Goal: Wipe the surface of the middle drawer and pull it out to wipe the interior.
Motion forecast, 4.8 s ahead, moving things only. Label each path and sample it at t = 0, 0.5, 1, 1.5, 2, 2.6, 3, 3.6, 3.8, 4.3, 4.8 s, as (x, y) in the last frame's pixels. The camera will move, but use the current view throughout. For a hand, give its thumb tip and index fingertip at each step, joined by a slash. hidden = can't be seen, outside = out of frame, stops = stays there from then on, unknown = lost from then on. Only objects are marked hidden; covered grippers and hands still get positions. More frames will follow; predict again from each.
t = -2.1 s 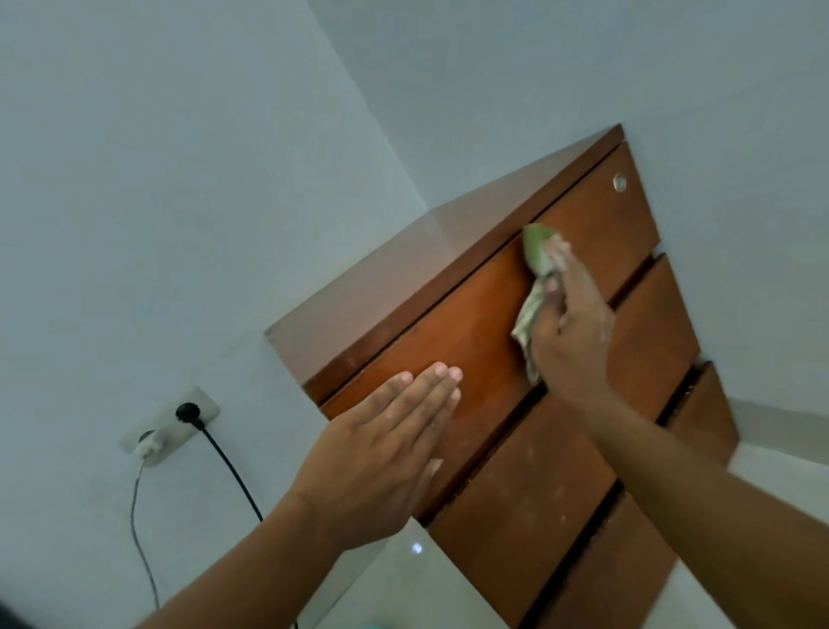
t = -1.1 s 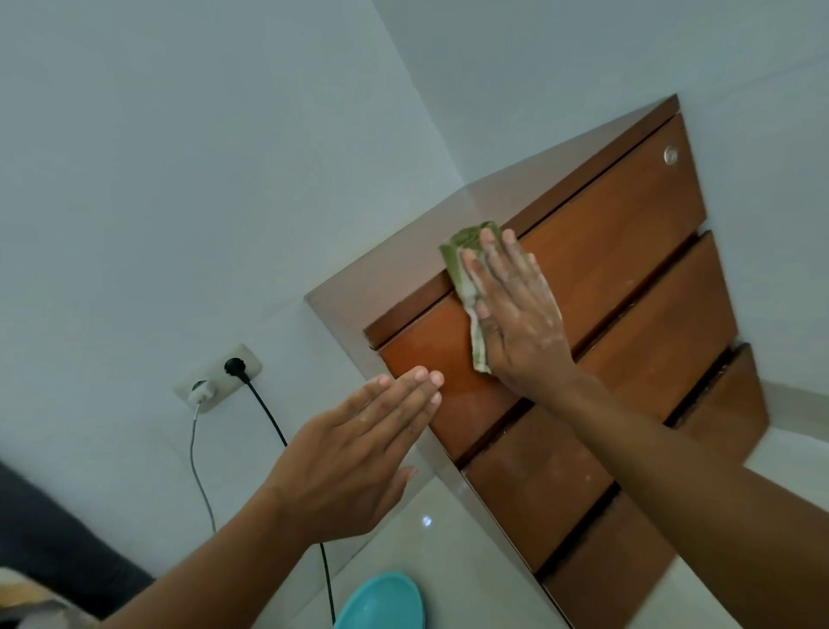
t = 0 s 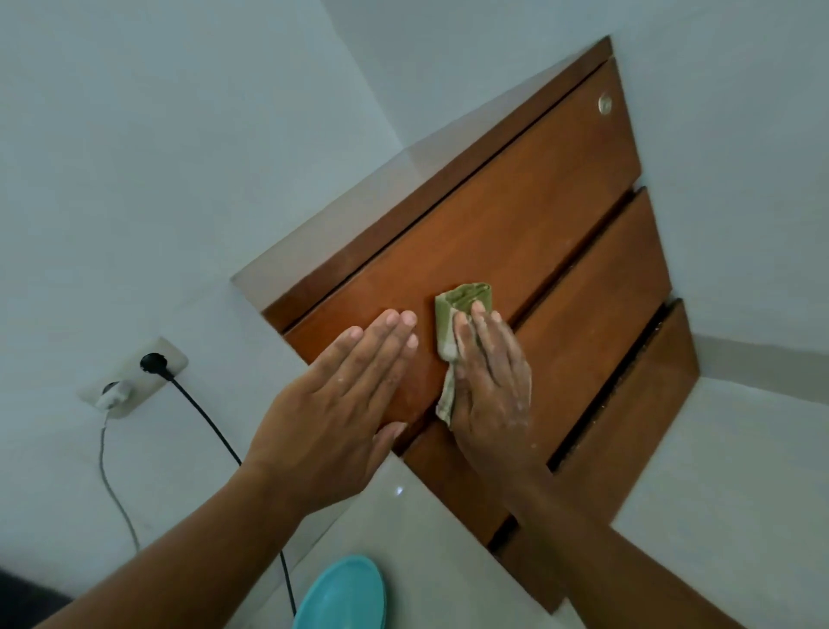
green checked cloth: (452, 329) (513, 300) (524, 278) (576, 185) (548, 245) (607, 278) (582, 346) (559, 351) (570, 343) (604, 319) (536, 362)
brown wooden drawer: (557, 363) (557, 363) (557, 363) (557, 363) (557, 363) (557, 363) (557, 363) (580, 379) (580, 365) (626, 413) (630, 385)
left hand: (406, 413)/(404, 326) (449, 389)/(444, 309) (493, 359)/(498, 285) (557, 263)/(572, 199) (542, 252)/(545, 189) (537, 305)/(530, 265) (523, 425)/(496, 378) (537, 412)/(458, 353) (539, 404)/(461, 345) (558, 400)/(480, 343) (549, 488)/(478, 381)
right hand: (460, 355)/(462, 312) (527, 325)/(523, 291) (536, 306)/(529, 274) (582, 219)/(580, 187) (549, 281)/(547, 247) (632, 276)/(635, 248) (605, 339)/(602, 312) (583, 339)/(574, 303) (594, 334)/(587, 296) (629, 324)/(613, 289) (559, 372)/(538, 346)

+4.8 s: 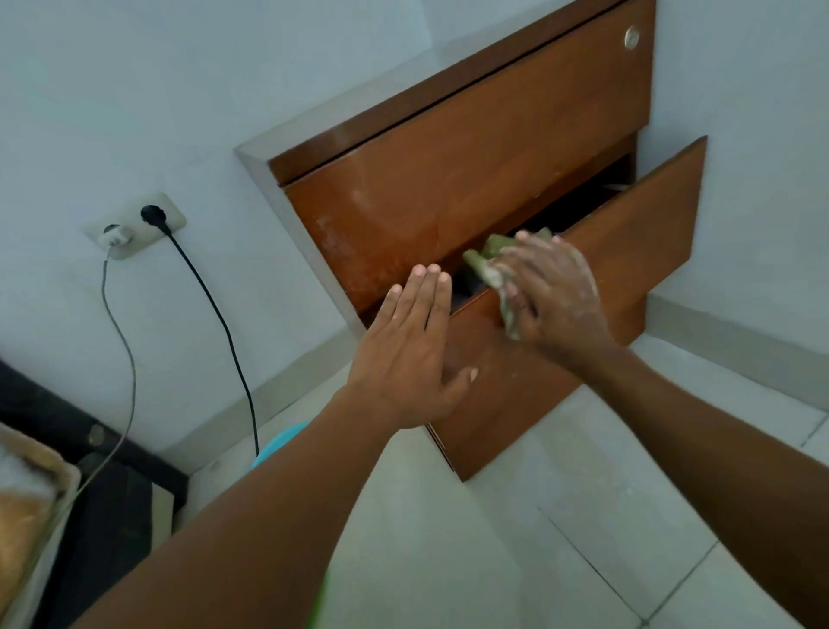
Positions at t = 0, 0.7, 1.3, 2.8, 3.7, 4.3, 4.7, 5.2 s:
green checked cloth: (495, 268) (521, 298) (472, 362) (510, 272) (557, 257) (520, 241) (629, 192) (533, 252)
left hand: (476, 361)/(442, 272) (512, 298)/(492, 237) (508, 298)/(490, 238) (505, 259)/(521, 206) stops
right hand: (510, 278)/(501, 257) (498, 340)/(525, 304) (472, 372)/(490, 344) (500, 296)/(520, 262) (545, 280)/(569, 258) (517, 262)/(536, 229) (630, 205)/(646, 190) (526, 268)/(544, 244)

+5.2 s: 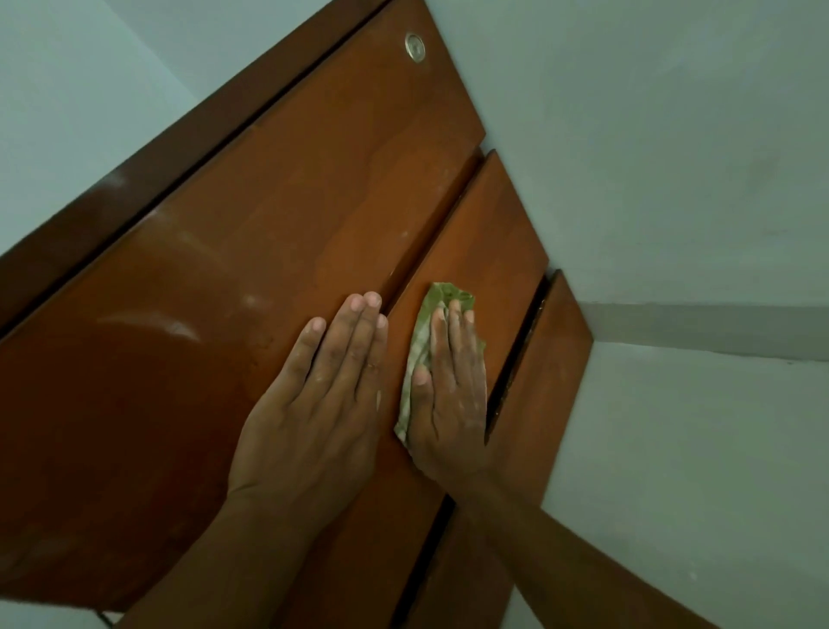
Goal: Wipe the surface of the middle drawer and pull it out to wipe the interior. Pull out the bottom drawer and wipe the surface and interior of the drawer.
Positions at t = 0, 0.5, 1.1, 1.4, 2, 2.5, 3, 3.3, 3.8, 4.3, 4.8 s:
green checked cloth: (426, 337) (517, 300) (470, 462) (484, 499) (504, 498) (534, 502) (536, 496) (505, 556) (519, 486) (528, 465) (574, 292)
brown wooden drawer: (518, 441) (518, 441) (518, 441) (518, 441) (518, 470) (533, 474) (544, 467) (552, 465) stops
left hand: (381, 383)/(367, 300) (379, 390)/(370, 307) outside/(411, 628) outside/(401, 600) (498, 603)/(388, 575) (526, 606)/(391, 579) (550, 605)/(395, 566) outside/(410, 612) outside/(427, 628) (555, 601)/(477, 505) (572, 492)/(529, 409)
right hand: (426, 364)/(435, 318) (534, 293)/(529, 285) (486, 427)/(469, 397) (492, 466)/(468, 436) (508, 465)/(482, 435) (541, 468)/(510, 438) (539, 462)/(510, 433) (503, 528)/(474, 496) (524, 504)/(508, 469) (532, 482)/(512, 443) (588, 299)/(580, 282)

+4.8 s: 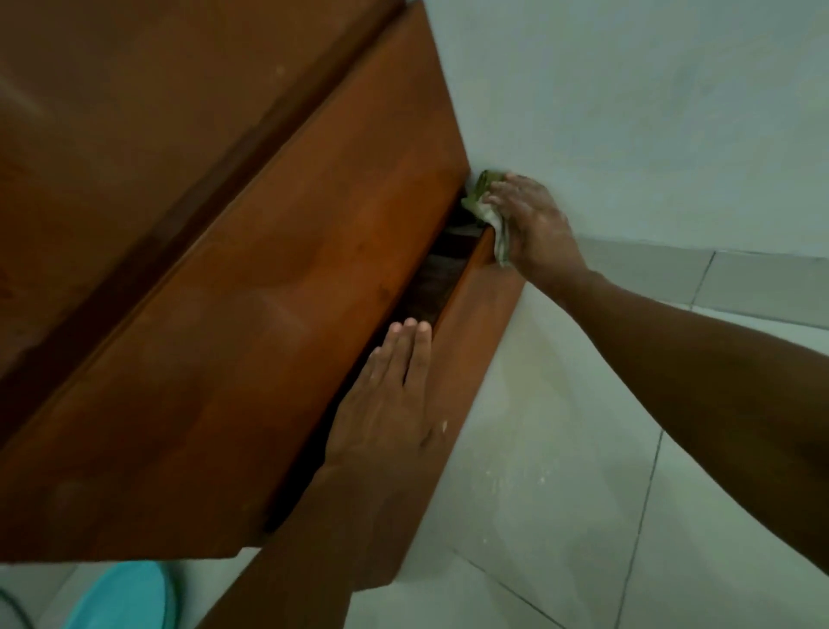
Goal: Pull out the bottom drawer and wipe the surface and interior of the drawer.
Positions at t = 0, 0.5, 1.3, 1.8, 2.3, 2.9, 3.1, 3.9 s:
green checked cloth: (487, 210) (453, 341) (466, 295) (464, 361) (423, 344) (382, 402) (446, 291) (340, 479)
brown wooden drawer: (447, 376) (447, 376) (447, 376) (447, 376) (409, 368) (385, 376) stops
left hand: (449, 407)/(416, 322) (430, 414)/(401, 319) (424, 378)/(405, 319) (415, 372)/(396, 314) (385, 363)/(382, 301) (385, 335)/(381, 257) (375, 331)/(378, 255) (322, 389)/(325, 306)
right hand: (499, 219)/(494, 200) (449, 363)/(465, 322) (462, 316)/(476, 281) (485, 344)/(482, 328) (425, 350)/(433, 329) (389, 412)/(392, 379) (452, 300)/(455, 280) (360, 462)/(373, 437)

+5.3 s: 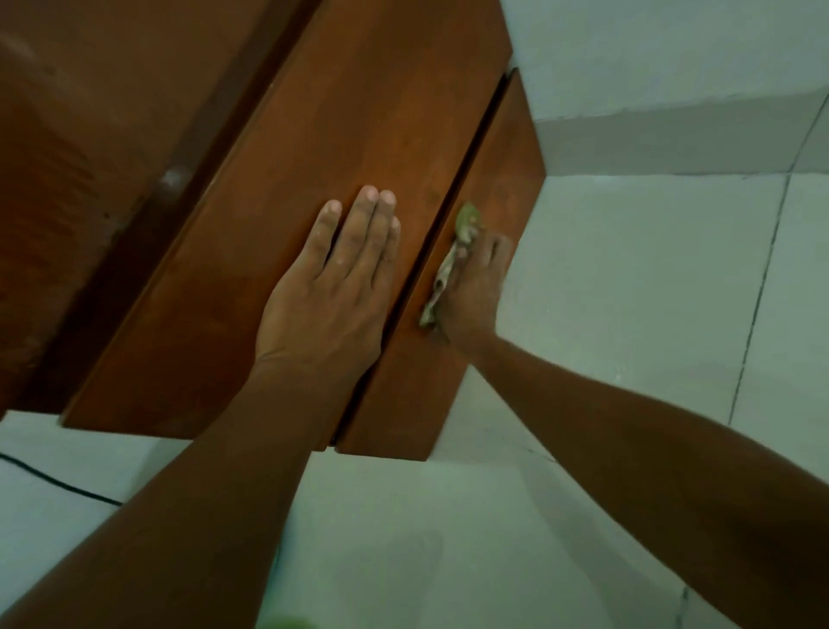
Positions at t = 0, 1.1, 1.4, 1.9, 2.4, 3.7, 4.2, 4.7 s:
green checked cloth: (453, 257) (487, 245) (464, 223) (498, 234) (512, 180) outside outside hidden
left hand: (395, 281)/(397, 197) (395, 284)/(397, 198) (391, 281)/(396, 201) (397, 286)/(392, 195) (393, 280)/(390, 198) (44, 289)/(95, 239) outside/(23, 149) unknown
right hand: (473, 256)/(471, 240) (511, 231)/(511, 221) (450, 272)/(468, 233) (514, 202)/(514, 198) (522, 175)/(528, 159) outside/(103, 70) unknown

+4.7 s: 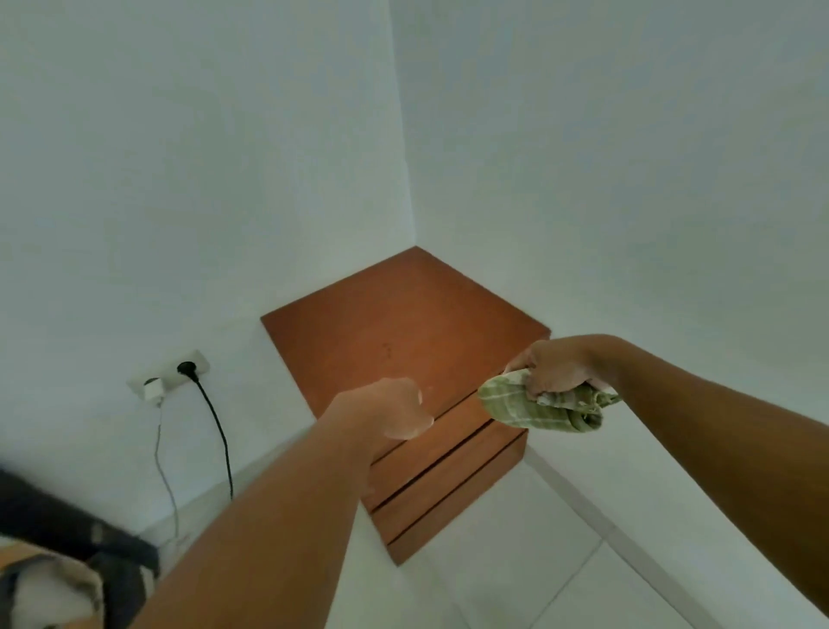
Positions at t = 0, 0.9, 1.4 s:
green checked cloth: (541, 405) (500, 338) (486, 301)
left hand: (426, 415)/(415, 399) (402, 363)/(395, 367) (413, 342)/(405, 346)
right hand: (537, 388)/(505, 394) (503, 320)/(476, 333) (496, 317)/(484, 310)

